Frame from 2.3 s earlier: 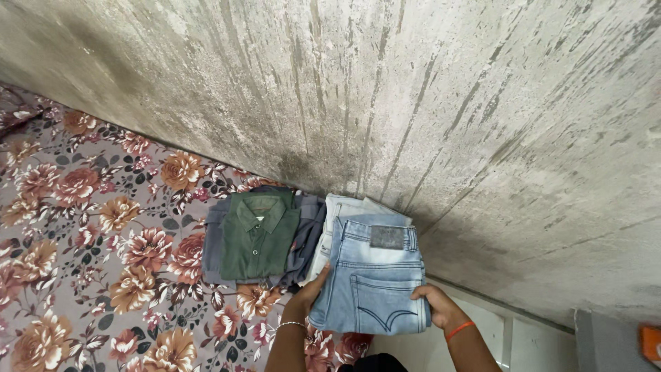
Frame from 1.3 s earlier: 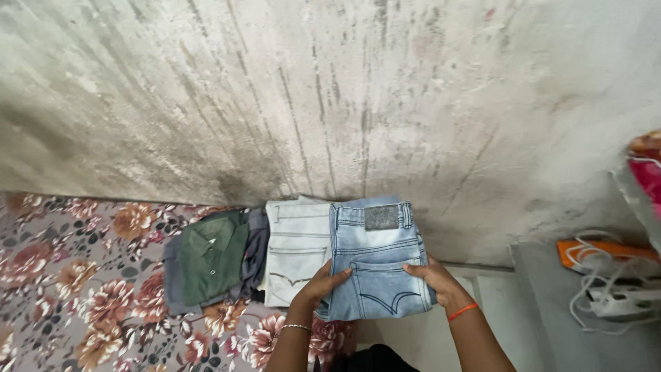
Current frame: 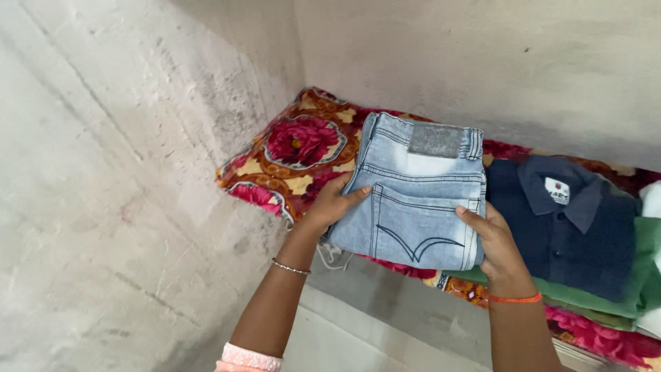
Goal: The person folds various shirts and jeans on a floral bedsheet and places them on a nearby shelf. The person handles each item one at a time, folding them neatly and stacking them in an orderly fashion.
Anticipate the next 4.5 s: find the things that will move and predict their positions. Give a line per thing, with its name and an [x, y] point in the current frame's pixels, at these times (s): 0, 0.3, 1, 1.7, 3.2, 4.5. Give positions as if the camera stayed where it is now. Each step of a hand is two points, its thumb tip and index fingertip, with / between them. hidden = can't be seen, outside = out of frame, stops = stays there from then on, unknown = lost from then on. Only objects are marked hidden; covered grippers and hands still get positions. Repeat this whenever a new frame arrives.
light blue folded jeans: [415, 193] [438, 175] [426, 176] stops
left hand: [369, 190]/[370, 178] [395, 159]/[392, 155] [377, 166]/[369, 145] [377, 201]/[364, 175] outside outside
right hand: [460, 209]/[452, 196] [477, 191]/[471, 185] [464, 188]/[486, 166] [423, 210]/[437, 192] outside outside

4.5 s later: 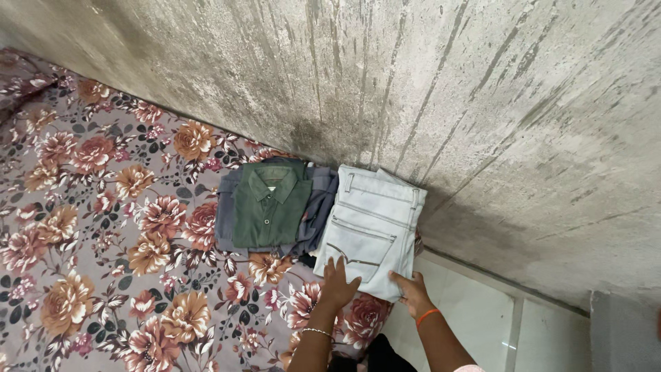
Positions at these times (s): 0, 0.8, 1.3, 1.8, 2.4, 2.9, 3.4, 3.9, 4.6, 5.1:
pale grey folded jeans: [372, 231] [366, 220] [367, 235] [369, 257] [376, 269] [415, 287] [547, 335] outside outside outside
left hand: [360, 281]/[340, 256] [311, 259]/[308, 268] [317, 263]/[315, 253] [324, 284]/[331, 272] [322, 245]/[342, 260] [380, 269]/[380, 260] [504, 303]/[497, 281] outside outside outside
right hand: [390, 272]/[405, 272] [388, 248]/[384, 248] [397, 272]/[394, 272] [406, 269]/[395, 270] [409, 263]/[400, 266] [449, 296]/[437, 283] outside/[585, 338] outside unknown

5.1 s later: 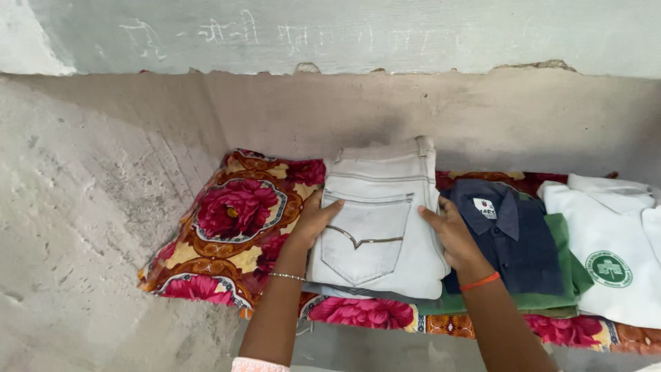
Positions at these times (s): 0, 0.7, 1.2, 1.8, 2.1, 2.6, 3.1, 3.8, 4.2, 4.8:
pale grey folded jeans: [377, 222] [382, 216] [384, 206] stops
left hand: [345, 201]/[334, 190] [348, 190]/[334, 167] [388, 209]/[367, 181] [379, 223]/[360, 197] [379, 252]/[356, 223] [337, 329]/[307, 303] outside outside outside outside
right hand: [420, 208]/[430, 200] [422, 216]/[436, 196] [393, 233]/[401, 210] [393, 251]/[403, 221] [392, 258]/[399, 230] [347, 315]/[342, 288] outside outside outside outside

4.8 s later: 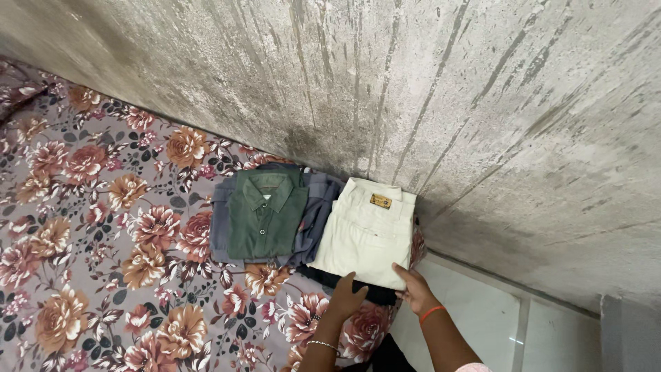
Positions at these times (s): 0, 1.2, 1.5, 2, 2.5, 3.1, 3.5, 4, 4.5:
cream folded trousers: [368, 234] [374, 259] [378, 275] [404, 295] [525, 350] outside hidden hidden hidden
left hand: [369, 285]/[353, 267] [329, 282]/[326, 272] [330, 297]/[329, 295] [360, 284]/[362, 294] [464, 315]/[462, 308] outside outside unknown
right hand: [395, 264]/[394, 266] [402, 271]/[399, 263] [408, 280]/[400, 276] [423, 279]/[416, 273] [565, 349]/[547, 325] outside unknown

